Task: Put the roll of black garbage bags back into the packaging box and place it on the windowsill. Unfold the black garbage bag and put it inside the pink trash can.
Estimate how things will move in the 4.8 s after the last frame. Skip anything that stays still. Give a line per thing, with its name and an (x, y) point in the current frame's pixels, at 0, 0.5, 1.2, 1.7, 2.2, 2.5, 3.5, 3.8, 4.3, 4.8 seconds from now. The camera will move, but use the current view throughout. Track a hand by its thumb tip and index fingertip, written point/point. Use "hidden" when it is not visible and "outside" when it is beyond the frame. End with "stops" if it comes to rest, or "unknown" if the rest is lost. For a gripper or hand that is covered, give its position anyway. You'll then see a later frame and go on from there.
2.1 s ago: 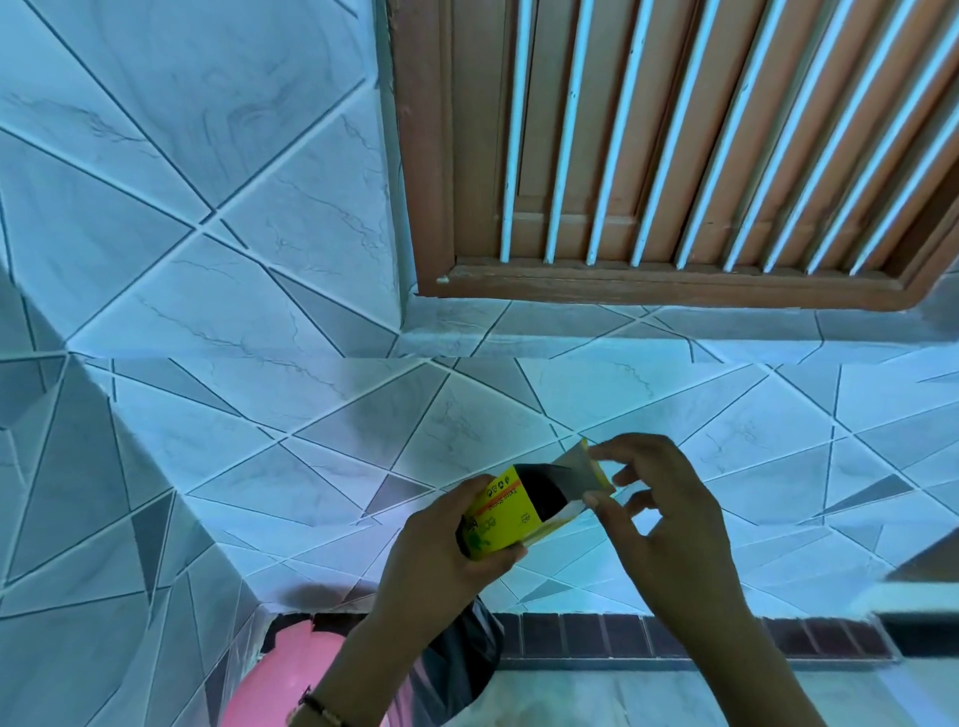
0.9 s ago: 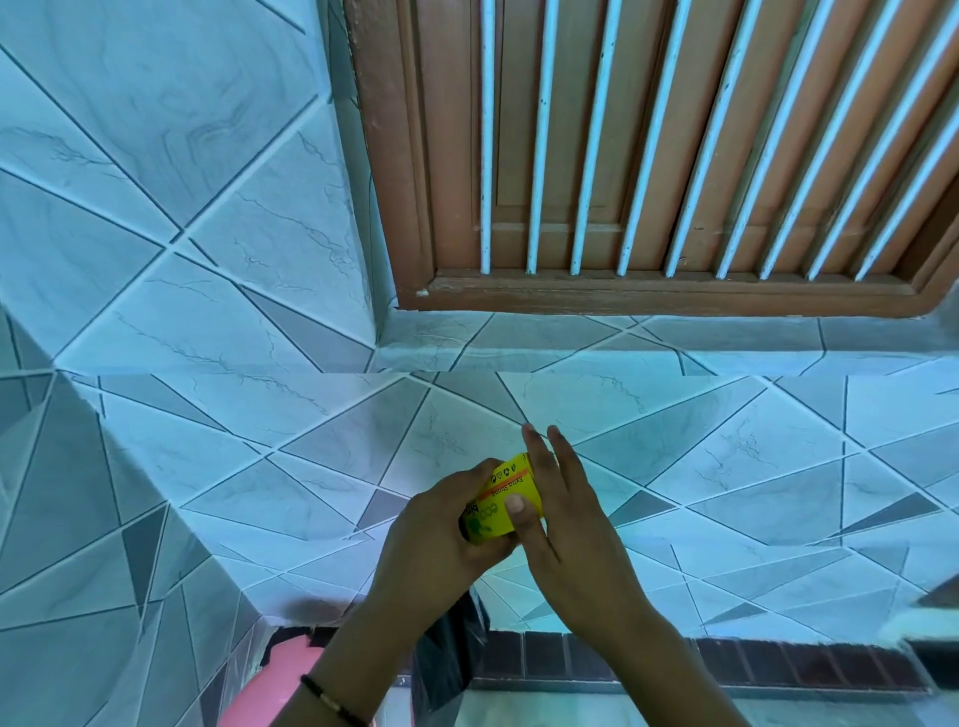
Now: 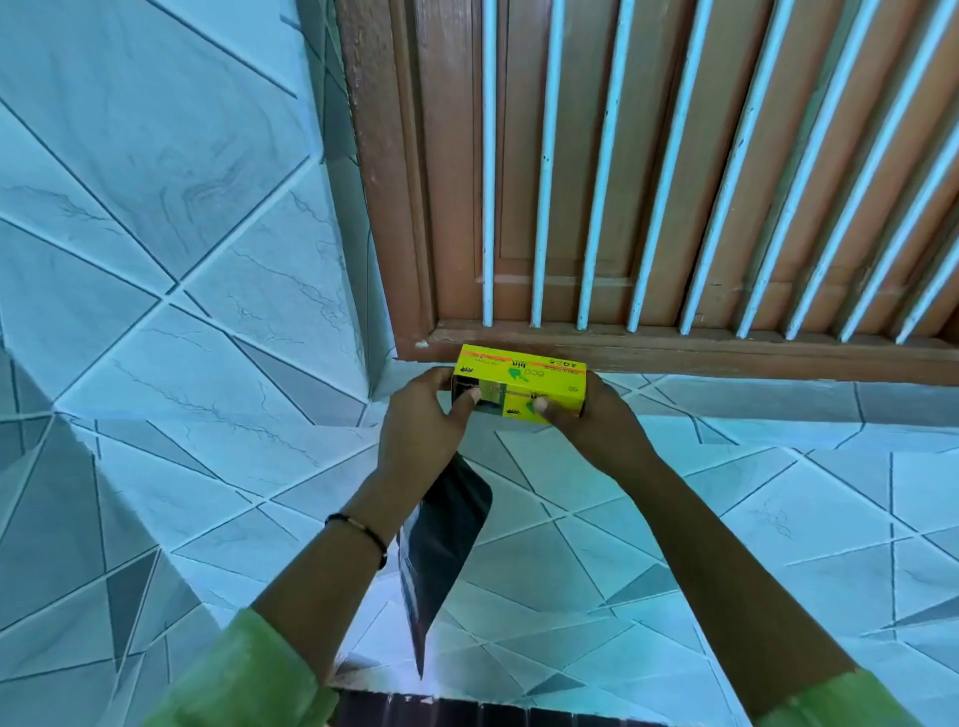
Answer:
black garbage bag: (441, 540) (456, 493) (469, 533) (411, 681) outside outside outside outside outside outside
left hand: (476, 387)/(471, 376) (476, 367)/(470, 357) (422, 454)/(427, 442) (385, 692)/(388, 683) outside outside outside outside outside outside
right hand: (530, 396)/(552, 377) (535, 381)/(559, 367) (477, 577)/(469, 556) (419, 607)/(405, 596) outside outside outside outside outside outside

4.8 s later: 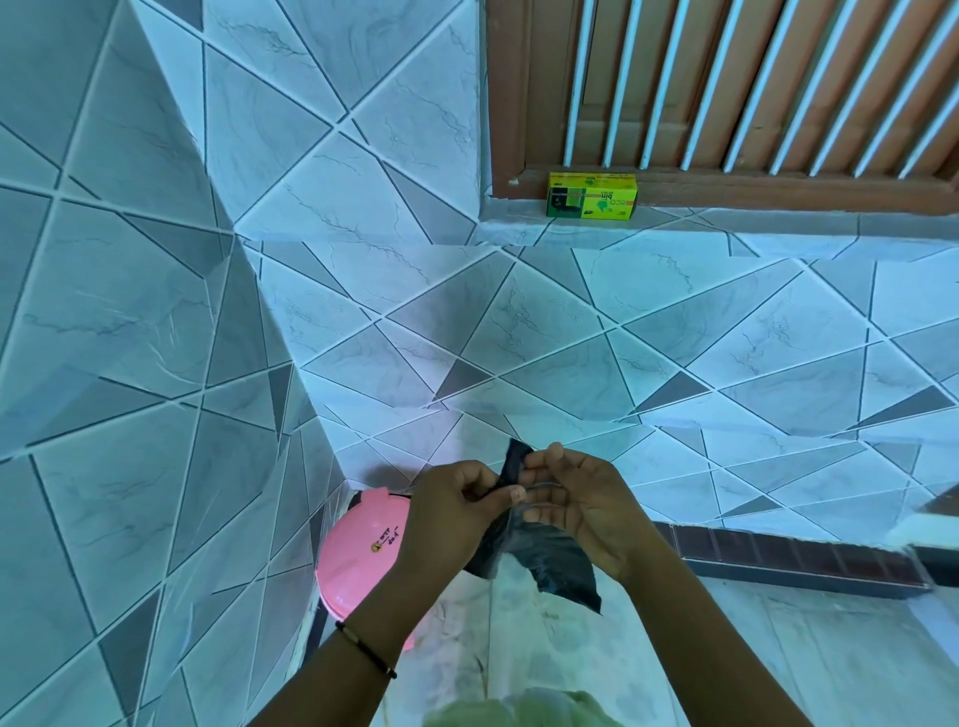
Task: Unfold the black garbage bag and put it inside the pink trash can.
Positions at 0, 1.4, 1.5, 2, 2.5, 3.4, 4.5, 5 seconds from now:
black garbage bag: (524, 540) (494, 488) (491, 481) (466, 479) (439, 458) (482, 511) (506, 543) (490, 558)
left hand: (519, 488)/(495, 507) (447, 461)/(434, 473) (430, 457)/(416, 468) (441, 443)/(446, 435) (395, 430)/(397, 416) (471, 455)/(480, 445) (508, 476)/(478, 470) (500, 495)/(487, 479)
right hand: (542, 449)/(522, 468) (563, 461)/(563, 476) (567, 454)/(568, 470) (461, 511)/(476, 450) (476, 503)/(484, 515) (499, 460)/(502, 465) (502, 484)/(497, 481) (514, 495)/(514, 493)

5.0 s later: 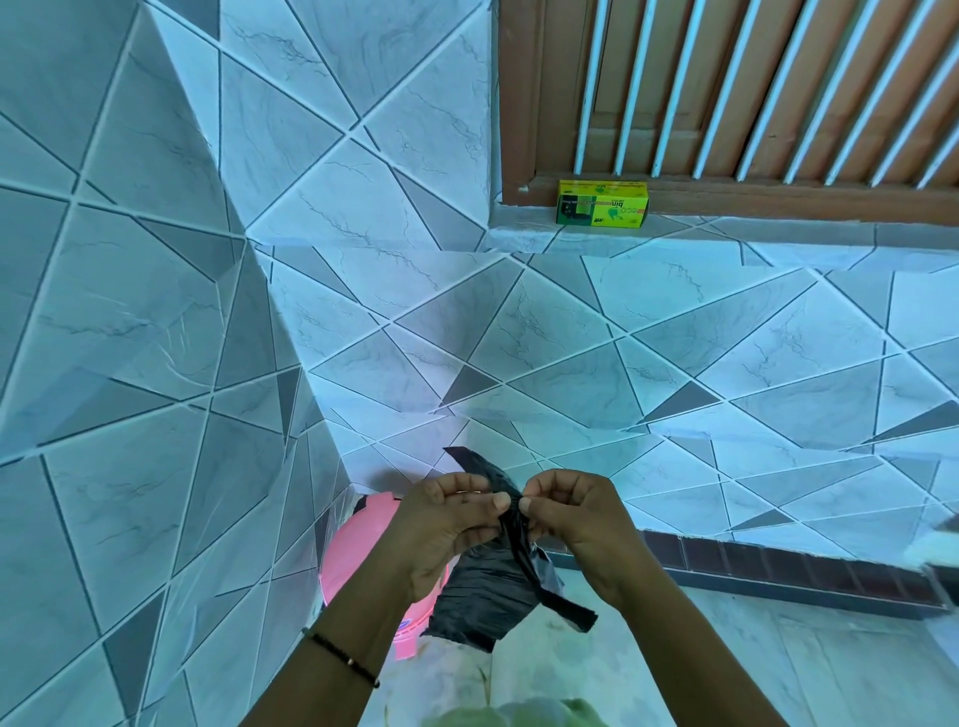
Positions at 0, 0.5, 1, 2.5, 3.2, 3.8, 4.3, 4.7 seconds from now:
black garbage bag: (494, 570) (518, 571) (500, 566) (508, 512) (513, 548) (506, 453) (544, 512) (513, 501)
left hand: (505, 506)/(493, 489) (508, 484)/(508, 505) (511, 480)/(518, 499) (451, 471)/(466, 471) (485, 485)/(452, 463) (396, 446)/(362, 445) (499, 453)/(491, 429) (404, 424)/(425, 399)
right hand: (519, 506)/(519, 504) (511, 505)/(511, 499) (513, 496)/(515, 513) (576, 480)/(576, 474) (593, 495)/(548, 505) (644, 422)/(605, 392) (568, 433)/(540, 423) (661, 452)/(605, 452)

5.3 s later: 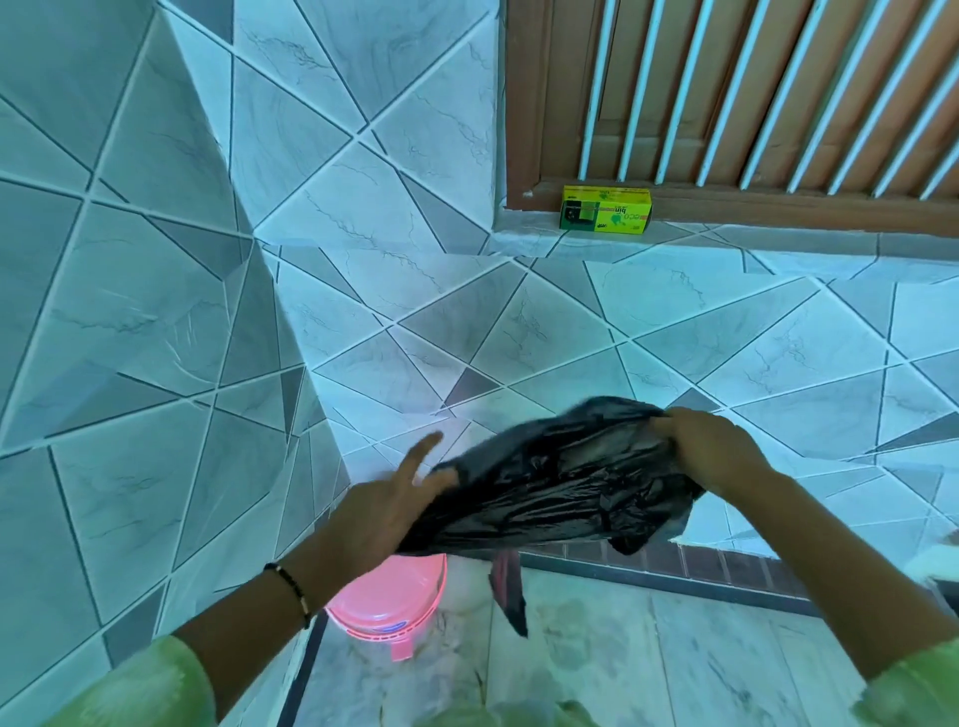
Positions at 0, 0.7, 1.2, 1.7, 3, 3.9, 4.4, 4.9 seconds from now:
black garbage bag: (554, 483) (535, 527) (498, 498) (459, 470) (458, 465) (463, 526) (422, 537) (391, 489)
left hand: (407, 505)/(453, 469) (376, 534)/(407, 526) (385, 473)/(378, 464) (338, 503)/(352, 451) (325, 446)/(312, 445) (304, 570)/(301, 532) (265, 602)/(263, 566) (234, 545)/(237, 516)
right hand: (659, 446)/(630, 436) (652, 492)/(644, 484) (584, 471)/(573, 453) (600, 425)/(586, 426) (576, 419)/(583, 418) (600, 477)/(592, 466) (556, 484)/(551, 474) (526, 447)/(527, 442)

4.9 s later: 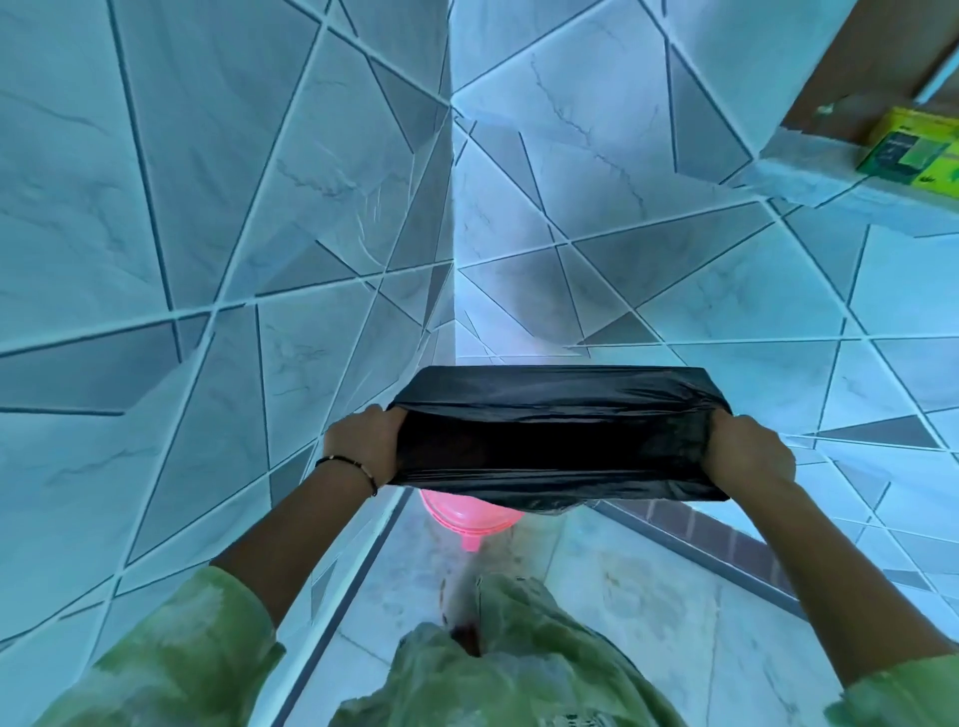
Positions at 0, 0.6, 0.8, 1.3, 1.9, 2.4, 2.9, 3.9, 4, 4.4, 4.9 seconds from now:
black garbage bag: (554, 438) (548, 435) (559, 450) (554, 495) (488, 452) (479, 447) (479, 472) (482, 479) (480, 479) (478, 474) (478, 465)
left hand: (395, 444)/(398, 414) (398, 455)/(391, 420) (409, 469)/(405, 433) (418, 500)/(424, 478) (375, 468)/(375, 466) (390, 463)/(383, 460) (411, 489)/(399, 482) (437, 520)/(433, 516) (432, 513)/(433, 510) (415, 469)/(407, 464) (413, 460)/(416, 462)

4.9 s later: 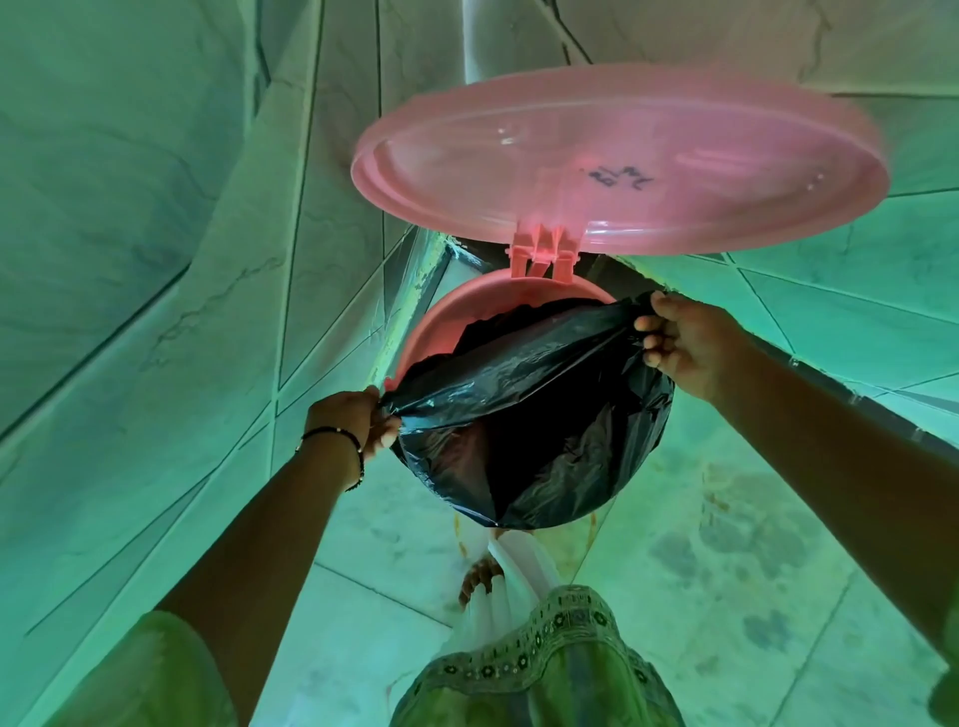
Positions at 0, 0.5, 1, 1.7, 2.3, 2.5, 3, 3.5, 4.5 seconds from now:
black garbage bag: (529, 414) (540, 408) (533, 390) (533, 397) (524, 392) (521, 391) (524, 387) (520, 391) (538, 537)
pink trash can lid: (619, 159) (619, 159) (619, 159) (619, 159) (619, 159) (619, 159) (619, 159) (619, 159) (572, 374)
left hand: (375, 389)/(383, 396) (482, 420)/(465, 364) (394, 332)/(405, 293) (383, 346)/(392, 324) (402, 448)/(384, 429) (418, 478)/(426, 472) (419, 485)/(432, 479) (402, 440)/(426, 448) (438, 435)/(484, 358)
right hand: (649, 299)/(647, 304) (660, 314)/(650, 294) (634, 300)/(622, 272) (649, 331)/(621, 312) (662, 435)/(661, 398) (645, 468)/(641, 453) (632, 475)/(625, 477) (666, 396)/(640, 402) (628, 483)/(583, 375)

